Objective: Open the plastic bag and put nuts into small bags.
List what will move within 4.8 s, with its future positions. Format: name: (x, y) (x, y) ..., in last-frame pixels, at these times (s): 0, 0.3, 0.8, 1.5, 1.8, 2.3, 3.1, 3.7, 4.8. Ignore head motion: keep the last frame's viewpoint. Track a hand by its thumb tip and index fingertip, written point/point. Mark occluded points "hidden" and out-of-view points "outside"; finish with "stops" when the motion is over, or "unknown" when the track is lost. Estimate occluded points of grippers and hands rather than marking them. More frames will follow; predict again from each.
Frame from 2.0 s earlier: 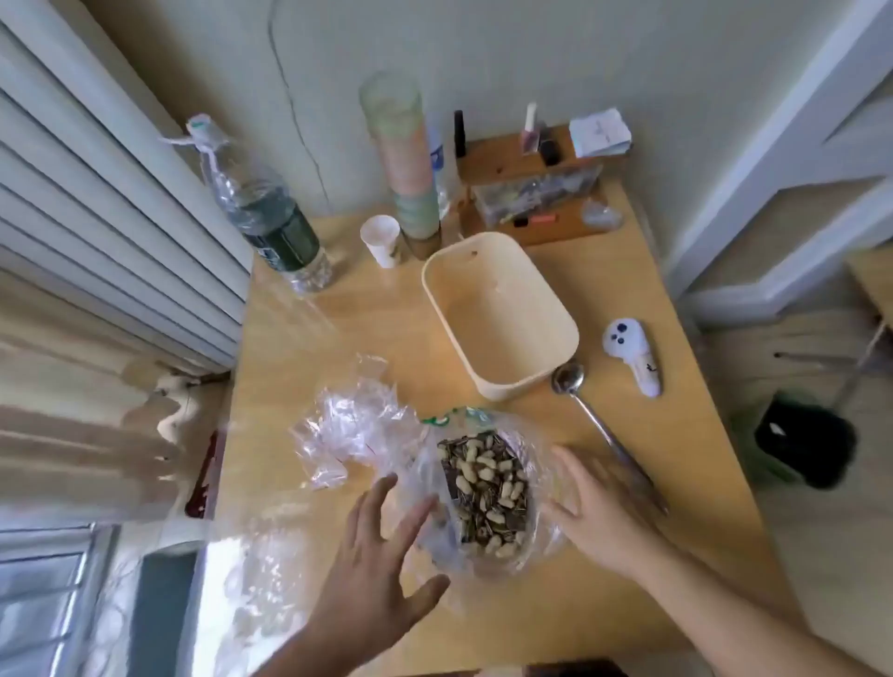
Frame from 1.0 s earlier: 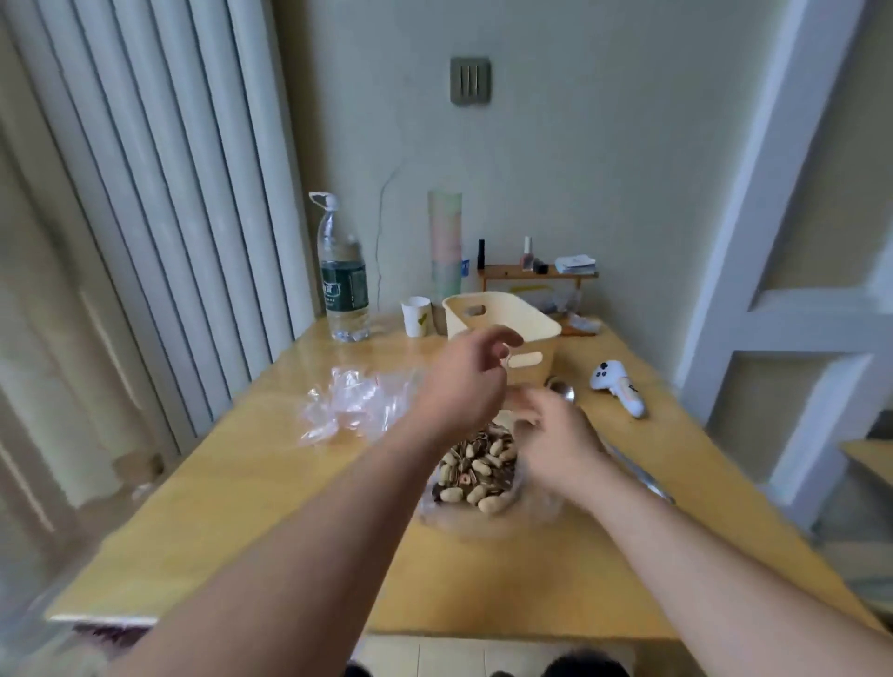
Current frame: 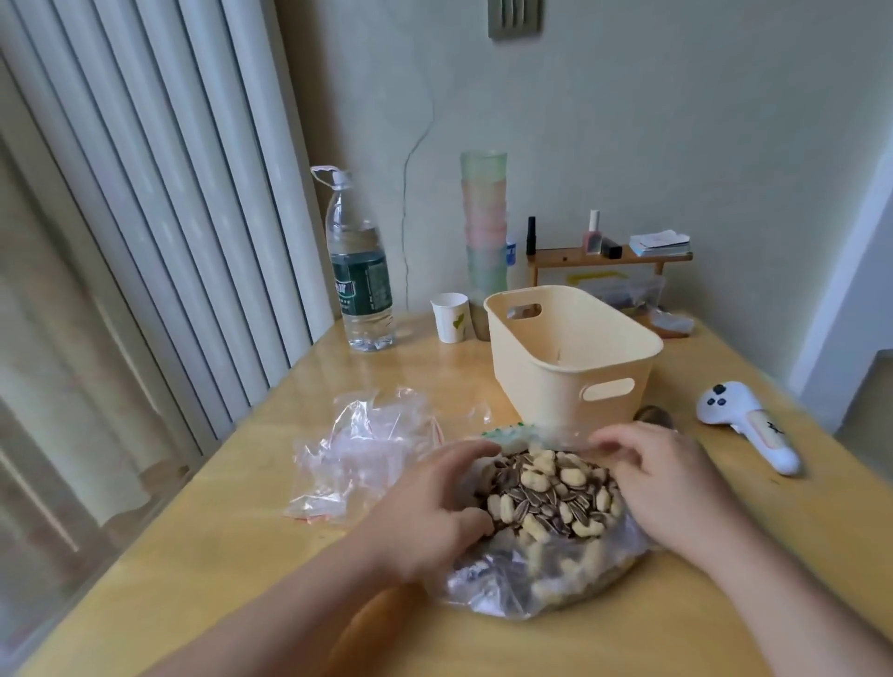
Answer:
large clear plastic bag of peanuts and sunflower seeds: (541, 519) (514, 517) (532, 525) (543, 549) stops
long-handled steel ladle: (656, 417) (656, 417) (656, 417) (656, 417) (656, 417) (656, 417) (656, 417) hidden (754, 465)
small clear zip bag with red seal: (467, 419) (467, 419) (482, 417) (513, 399) (534, 411) (526, 438) (543, 467) (524, 461) (502, 487)
left hand: (472, 520)/(501, 450) (421, 398)/(453, 387) (474, 429)/(481, 423) (515, 397)/(493, 344) (514, 420)/(509, 410) (519, 439)/(525, 465) (568, 511)/(550, 425) (556, 494)/(529, 426) (538, 524)/(514, 447)
right hand: (628, 459)/(584, 443) (548, 452)/(533, 439) (523, 484)/(524, 446) (555, 426)/(545, 413) (561, 436)/(569, 407) (521, 467)/(536, 423) (544, 464)/(554, 439) (569, 430)/(576, 423) (717, 454)/(717, 368)

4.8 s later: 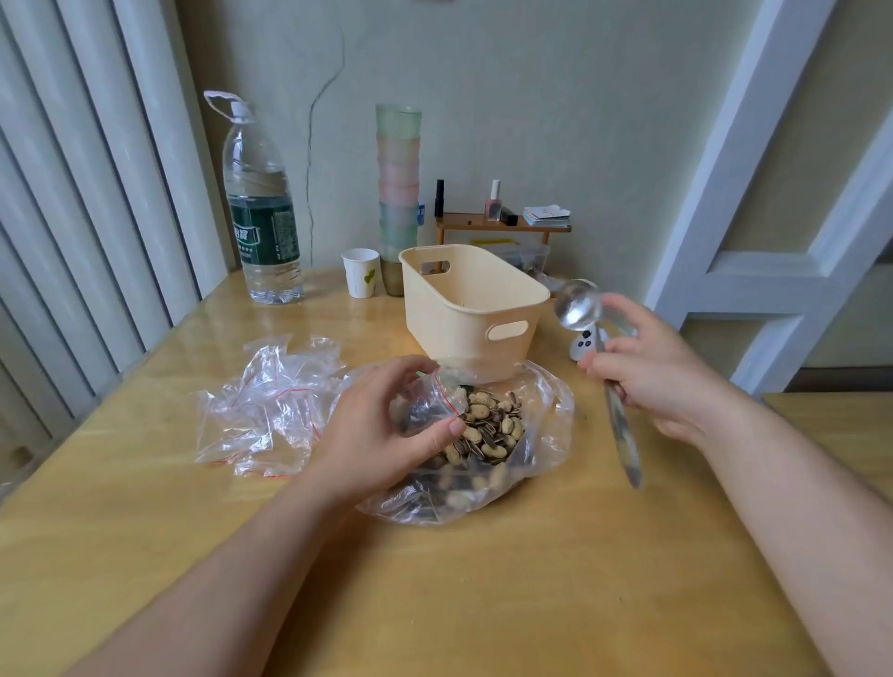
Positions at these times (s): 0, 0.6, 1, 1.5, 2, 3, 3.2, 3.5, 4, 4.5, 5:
long-handled steel ladle: (608, 380) (587, 297) (558, 315) (522, 331) (569, 266) (476, 245) (467, 258) (514, 243) (561, 317) (518, 325) (585, 257)
small clear zip bag with red seal: (430, 401) (419, 400) (423, 400) (422, 398) (424, 388) (426, 387) (425, 387) (428, 383) (453, 361) (430, 374) (447, 370)
left hand: (460, 426)/(438, 371) (449, 419)/(427, 374) (451, 423)/(431, 373) (452, 415)/(430, 371) (455, 407)/(433, 358) (461, 403)/(431, 356) (463, 402)/(435, 361) (467, 394)/(432, 350) (483, 364)/(458, 327) (451, 366)/(436, 338) (471, 381)/(440, 333)
right hand: (586, 370)/(589, 308) (555, 300)/(529, 340) (542, 325)/(534, 361) (489, 349)/(479, 390) (549, 272)/(529, 312) (460, 265)/(466, 307) (456, 272)/(460, 310) (497, 258)/(500, 300) (536, 327)/(520, 347) (486, 346)/(481, 385) (564, 263)/(546, 312)

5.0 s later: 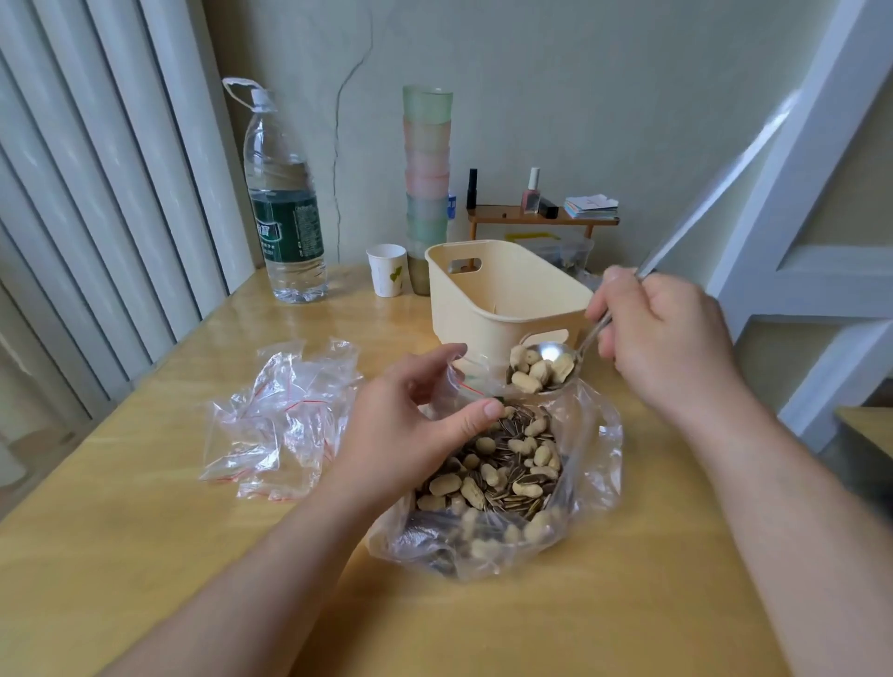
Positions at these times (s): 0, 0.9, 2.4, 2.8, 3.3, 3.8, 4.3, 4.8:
long-handled steel ladle: (650, 262) (591, 237) (589, 342) (592, 406) (549, 447) (648, 463) stops
small clear zip bag with red seal: (472, 391) (481, 398) (429, 378) (439, 392) (469, 410) (450, 417) (482, 412) (479, 425)
left hand: (499, 407)/(465, 346) (524, 420)/(482, 348) (414, 344)/(428, 348) (417, 353)/(419, 327) (464, 383)/(464, 325) (433, 352)/(432, 313) (470, 393)/(465, 361) (473, 419)/(460, 362)
right hand: (617, 266)/(592, 325) (559, 260)/(557, 311) (559, 349)/(543, 384) (589, 370)/(592, 357) (554, 437)/(553, 437) (467, 382)/(454, 374) (495, 372)/(489, 371) (499, 396)/(503, 392)

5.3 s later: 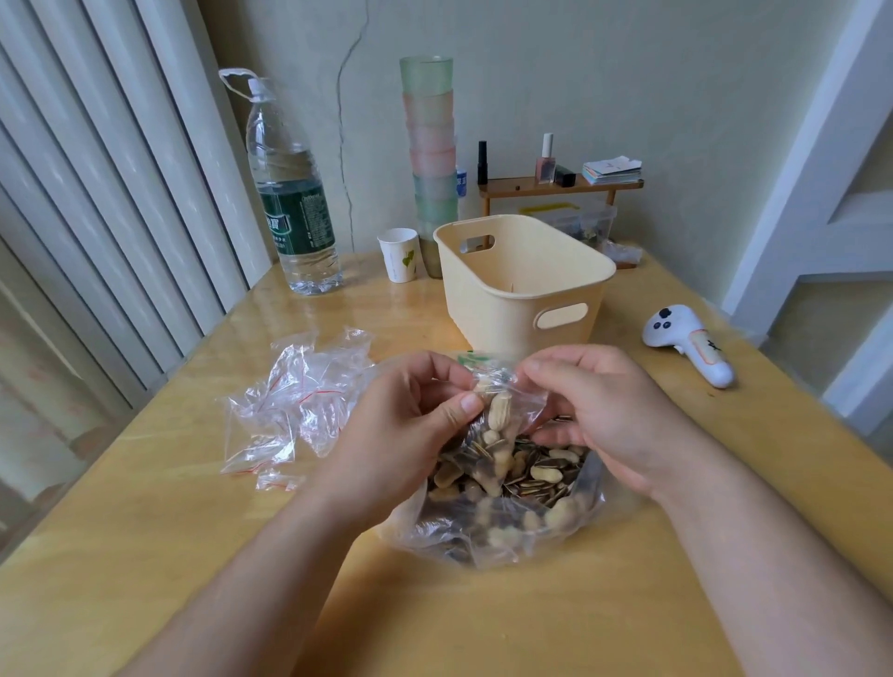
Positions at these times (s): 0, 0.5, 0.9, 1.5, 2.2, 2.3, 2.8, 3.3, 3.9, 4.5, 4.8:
small clear zip bag with red seal: (497, 419) (501, 424) (458, 408) (496, 407) (469, 412) (469, 406) (481, 394) (468, 397) (488, 399) (478, 411) (477, 410)
left hand: (478, 397)/(473, 391) (493, 402)/(486, 376) (438, 376)/(451, 354) (474, 378)/(475, 338) (478, 391)/(447, 325) (473, 376)/(433, 316) (455, 360)/(421, 312) (446, 359)/(407, 303) (461, 369)/(424, 303) (467, 379)/(430, 310) (467, 376)/(472, 380)
right hand: (517, 369)/(509, 388) (496, 384)/(496, 386) (528, 361)/(518, 349) (505, 368)/(495, 376) (479, 383)/(488, 350) (483, 373)/(490, 344) (505, 356)/(502, 360) (493, 368)/(493, 360) (498, 369)/(509, 342) (481, 383)/(482, 381) (485, 381)/(484, 375)

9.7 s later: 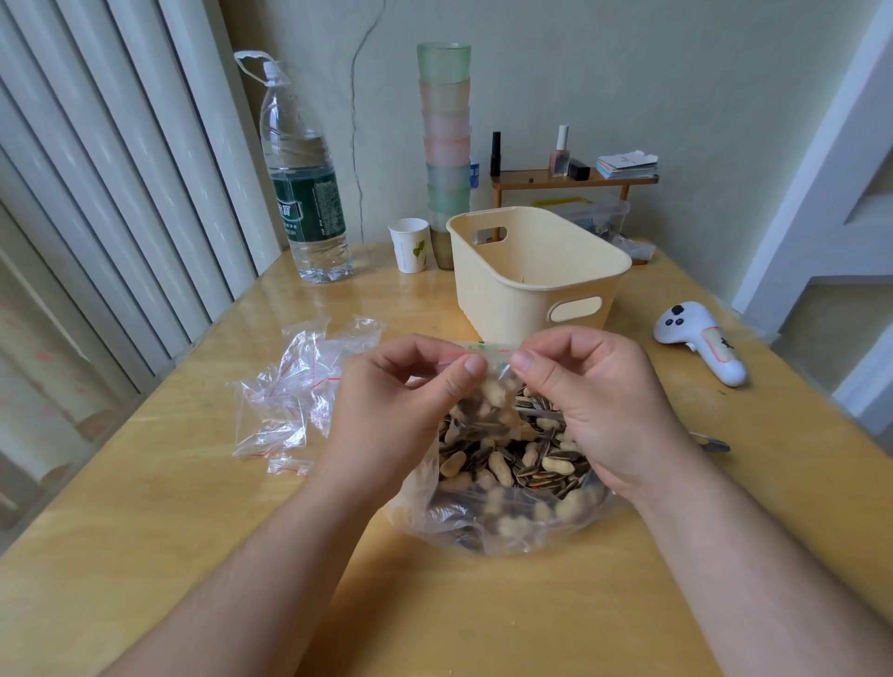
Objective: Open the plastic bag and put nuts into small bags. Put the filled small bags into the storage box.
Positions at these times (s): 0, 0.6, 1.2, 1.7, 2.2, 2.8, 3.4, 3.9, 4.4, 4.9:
small clear zip bag with red seal: (486, 396) (500, 385) (525, 278) hidden hidden hidden hidden hidden hidden hidden
small clear zip bag with red seal: hidden (311, 450) (311, 450) (311, 450) (306, 467) (358, 291) (485, 384) (487, 403) (471, 395) (511, 354)
left hand: (477, 363)/(471, 368) (483, 343)/(491, 345) (537, 286)/(528, 286) (422, 301)/(442, 297) (341, 473)/(333, 461) (352, 286)/(357, 308) (491, 343)/(486, 362) (486, 372)/(499, 366) (486, 375)/(500, 361) (455, 340)/(455, 293)
right hand: (515, 360)/(517, 361) (516, 344)/(510, 348) (530, 259)/(525, 259) (513, 254)/(502, 252) (479, 390)/(468, 387) (473, 377)/(467, 375) (476, 373)/(501, 357) (498, 395)/(461, 371) (496, 386)/(451, 342) (533, 349)/(530, 297)

